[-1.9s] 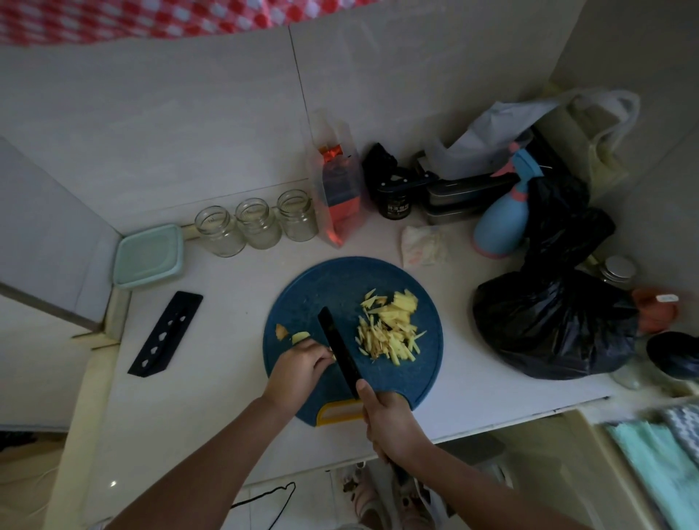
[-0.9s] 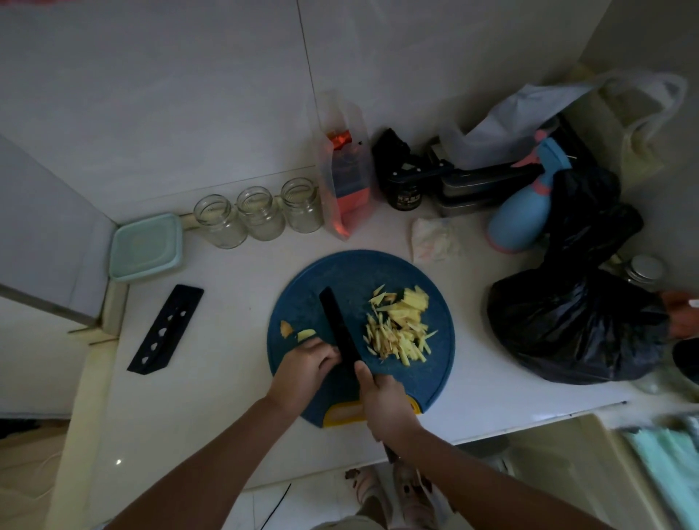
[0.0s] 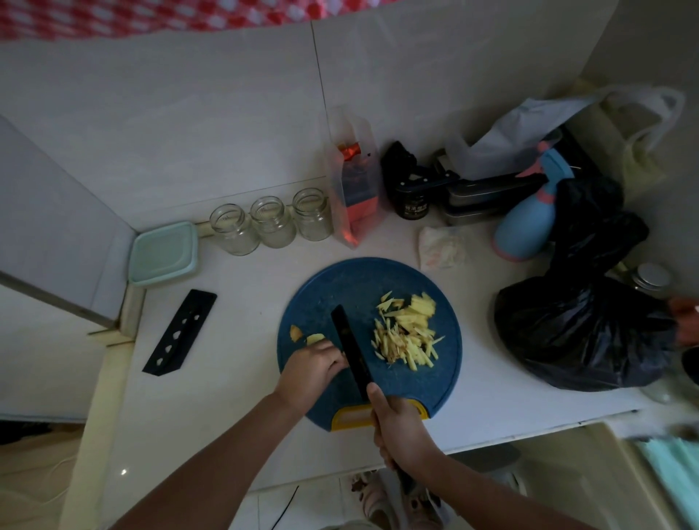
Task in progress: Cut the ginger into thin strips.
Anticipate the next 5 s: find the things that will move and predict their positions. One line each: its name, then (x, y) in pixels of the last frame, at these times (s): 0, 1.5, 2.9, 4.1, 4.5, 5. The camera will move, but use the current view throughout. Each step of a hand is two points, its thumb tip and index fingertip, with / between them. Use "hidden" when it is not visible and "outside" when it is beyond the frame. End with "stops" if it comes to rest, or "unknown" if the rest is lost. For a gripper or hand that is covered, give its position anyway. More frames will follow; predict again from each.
black kitchen knife: (359, 369) (358, 370) (359, 371) (407, 342) (415, 328) (429, 334)
left hand: (347, 366)/(340, 368) (341, 361)/(339, 372) (340, 364)/(341, 368) (368, 363)/(370, 359) (357, 312)/(364, 289) (414, 350)/(419, 311)
right hand: (369, 382)/(376, 421) (372, 389)/(377, 431) (372, 388)/(379, 426) (416, 352)/(424, 398) (410, 335)/(445, 365) (426, 341)/(450, 334)

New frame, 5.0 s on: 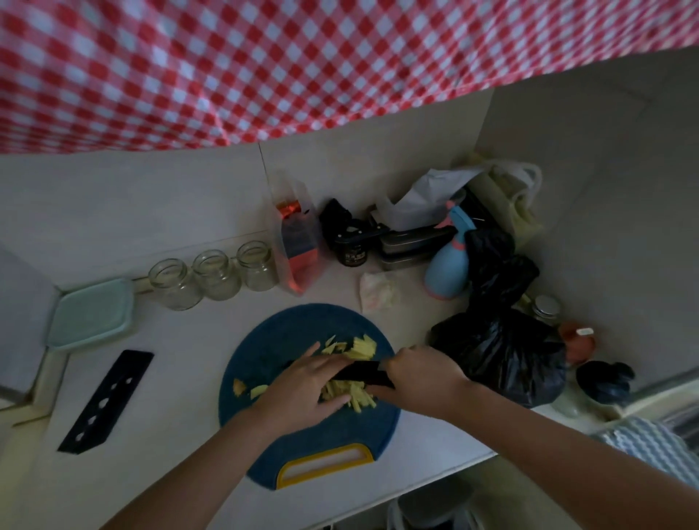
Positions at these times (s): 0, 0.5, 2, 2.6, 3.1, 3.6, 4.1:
black kitchen knife: (366, 374) (376, 364) (306, 387) (308, 390) (296, 403) (302, 413) (295, 414)
small ginger slices: (248, 389) (248, 389) (260, 389) (268, 399) (272, 403) (277, 411) (271, 412)
left hand: (353, 391)/(358, 353) (371, 411)/(371, 343) (263, 400)/(257, 393) (268, 406)/(272, 388) (273, 406)/(271, 395) (280, 416)/(276, 410) (273, 416)/(276, 413)
right hand: (363, 381)/(386, 372) (371, 373)/(391, 353) (305, 397)/(326, 420) (306, 400)/(327, 426) (303, 403)/(327, 440) (307, 415)/(335, 451) (301, 415)/(333, 446)

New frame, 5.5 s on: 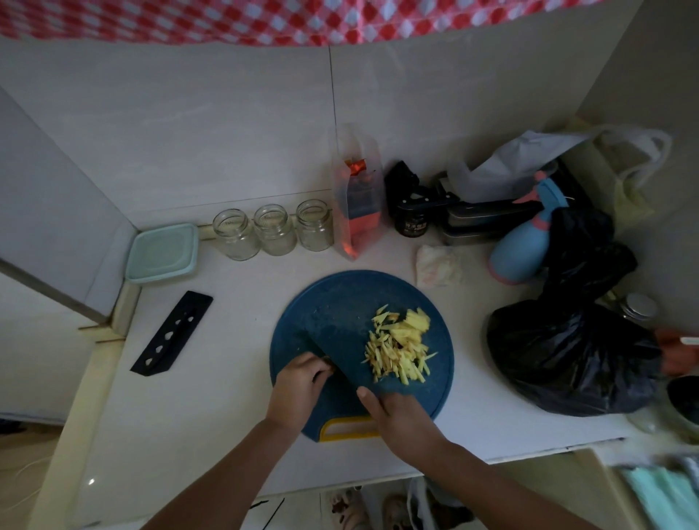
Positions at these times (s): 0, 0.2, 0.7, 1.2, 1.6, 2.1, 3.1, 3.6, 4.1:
black kitchen knife: (349, 384) (349, 384) (350, 384) (334, 366) (351, 372) (343, 385) (349, 370) (338, 384) (336, 382)
left hand: (329, 376)/(333, 374) (330, 376)/(335, 369) (328, 376)/(328, 379) (326, 372)/(326, 378) (331, 370)/(328, 375) (327, 371)/(324, 378) (325, 380)/(321, 374) (322, 381)/(317, 376) (319, 382)/(316, 378)
right hand: (360, 388)/(382, 427) (359, 394)/(375, 431) (361, 392)/(381, 431) (344, 371)/(358, 408) (360, 378)/(385, 420) (352, 392)/(372, 430) (358, 376)/(372, 424) (347, 388)/(368, 431) (345, 392)/(368, 431)

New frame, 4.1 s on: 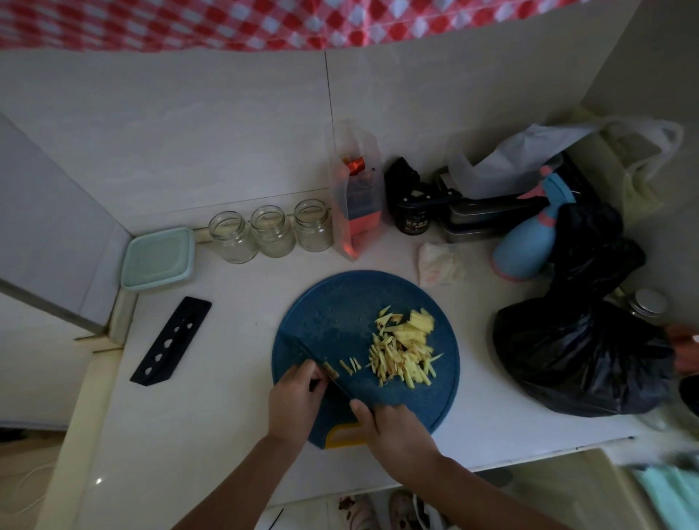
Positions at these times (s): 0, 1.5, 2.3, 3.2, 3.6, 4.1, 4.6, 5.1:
black kitchen knife: (341, 389) (333, 379) (344, 388) (340, 386) (358, 373) (411, 351) (433, 353) (449, 352)
left hand: (323, 388)/(320, 384) (321, 386)/(318, 381) (322, 386)/(320, 382) (321, 389)/(321, 386) (326, 386)/(321, 387) (366, 367)/(365, 366) (416, 409)/(428, 336) (385, 382)/(373, 319)
right hand: (350, 400)/(375, 439) (342, 388)/(359, 425) (355, 397)/(373, 440) (356, 446)/(375, 404) (369, 374)/(383, 422) (414, 339)/(430, 389) (426, 366)/(446, 348) (455, 361)/(469, 339)

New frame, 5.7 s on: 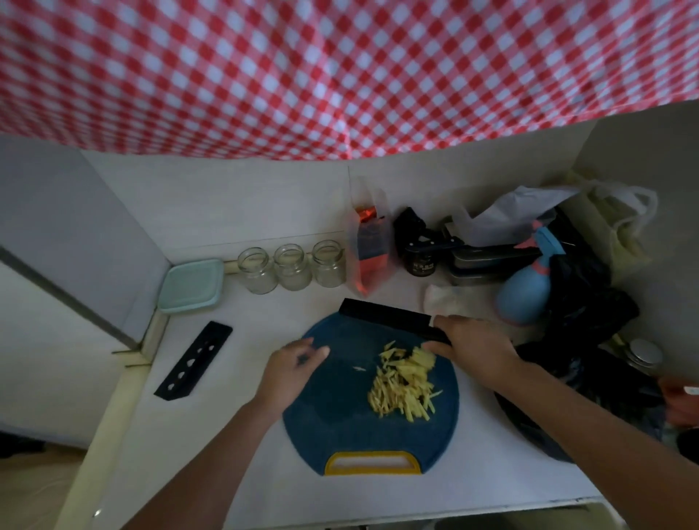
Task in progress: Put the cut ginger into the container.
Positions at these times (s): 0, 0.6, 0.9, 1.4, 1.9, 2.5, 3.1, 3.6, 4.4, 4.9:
black kitchen knife: (410, 322) (369, 302) (364, 304) (363, 308) (368, 312) stops
clear plastic container: (193, 293) (188, 285) (190, 284) (201, 283) (240, 313) (338, 323) (344, 349) (396, 331) (338, 352) (310, 351)
mint green container lid: (191, 285) (187, 279) (190, 280) (202, 277) (246, 306) (329, 326) (333, 350) (300, 343) (242, 335) (244, 335)
left hand: (328, 353)/(327, 360) (210, 311)/(210, 293) (198, 310)/(205, 296) (218, 298)/(223, 292) (276, 324)/(272, 319) (336, 337)/(328, 298) (345, 341)/(356, 297) (266, 316)/(281, 315) (211, 350)/(201, 343) (292, 360)/(295, 353)
right hand: (421, 339)/(428, 319) (381, 320)/(382, 300) (382, 318)/(381, 300) (390, 315)/(392, 299) (310, 324)/(316, 317) (335, 345)/(345, 275) (340, 364)/(344, 288) (417, 324)/(395, 310) (352, 340)/(340, 329) (341, 359)/(340, 315)

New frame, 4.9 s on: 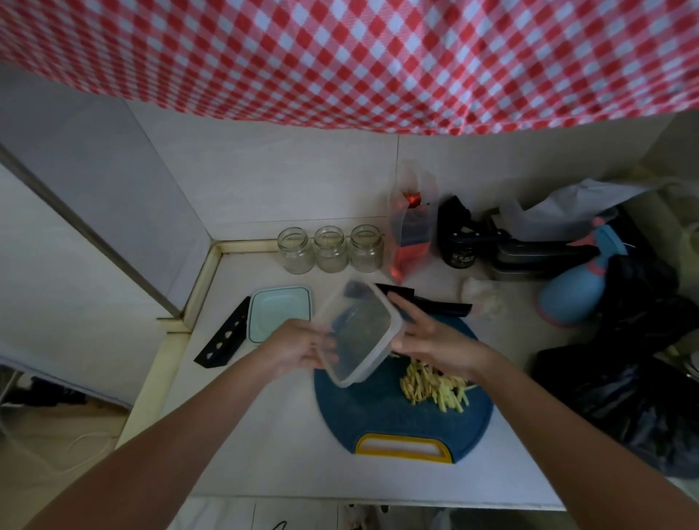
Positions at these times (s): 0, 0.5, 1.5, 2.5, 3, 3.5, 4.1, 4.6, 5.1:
round blue cutting board: (402, 381) (402, 381) (408, 380) (383, 386) (308, 345) (257, 336) (280, 351) (316, 368) (341, 352)
clear plastic container: (356, 332) (277, 388) (284, 387) (284, 387) (286, 398) (287, 408) (382, 383) (443, 356) (460, 385)
pile of ginger strips: (436, 382) (436, 382) (436, 382) (427, 387) (351, 319) (294, 293) (320, 316) (364, 347) (388, 331)
left hand: (331, 340)/(332, 334) (245, 362)/(244, 353) (352, 318)/(349, 332) (333, 299)/(331, 322) (233, 292)/(243, 319) (170, 311)/(191, 337) (191, 317)/(211, 340) (240, 306)/(249, 338) (240, 295)/(272, 318)
right hand: (385, 343)/(382, 300) (460, 339)/(476, 341) (494, 371)/(496, 378) (466, 311)/(464, 302) (460, 325)/(458, 314) (308, 383)/(325, 396) (388, 358)/(398, 380) (463, 352)/(476, 371) (445, 328)/(428, 317)

